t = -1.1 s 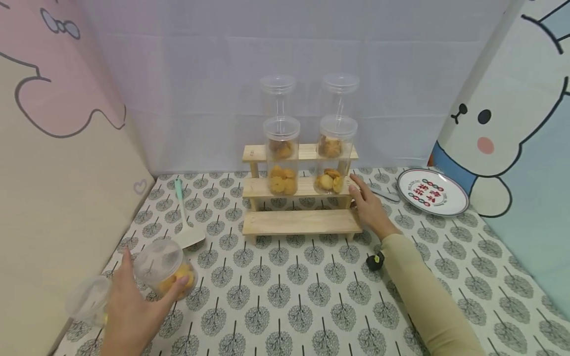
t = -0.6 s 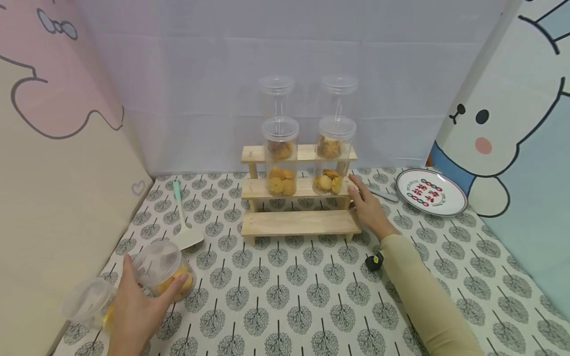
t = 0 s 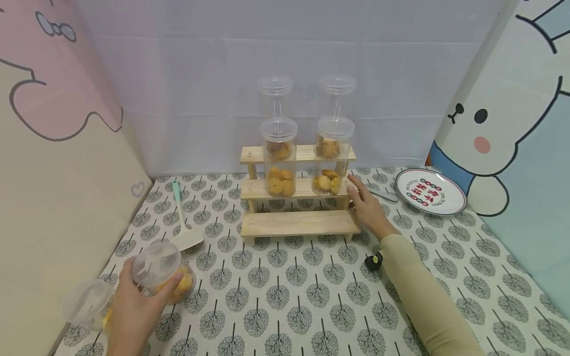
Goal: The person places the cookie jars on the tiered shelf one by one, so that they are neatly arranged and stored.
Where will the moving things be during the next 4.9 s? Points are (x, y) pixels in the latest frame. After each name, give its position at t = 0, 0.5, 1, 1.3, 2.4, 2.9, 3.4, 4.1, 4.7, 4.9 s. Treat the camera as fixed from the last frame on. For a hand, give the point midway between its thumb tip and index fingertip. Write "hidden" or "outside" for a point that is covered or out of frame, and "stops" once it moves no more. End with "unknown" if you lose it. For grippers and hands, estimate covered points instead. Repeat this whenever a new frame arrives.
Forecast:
clear plastic cookie jar: (166, 272) (165, 272) (173, 264) (188, 253) (306, 216) (325, 210) stops
left hand: (156, 266) (154, 266) (163, 257) (184, 243) (308, 206) (326, 203) (331, 201) (328, 199) (294, 218) (270, 227)

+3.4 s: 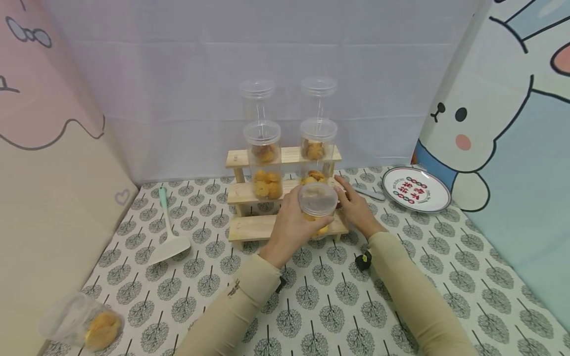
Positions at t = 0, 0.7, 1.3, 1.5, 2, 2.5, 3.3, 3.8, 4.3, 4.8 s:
clear plastic cookie jar: (83, 322) (83, 322) (83, 322) (83, 322) (83, 322) (83, 322) (80, 324) (79, 324) (78, 324) (94, 301)
left hand: (317, 202) (315, 200) (281, 220) (257, 230) (172, 259) (91, 284) (76, 300) (75, 306) (75, 306) (98, 281)

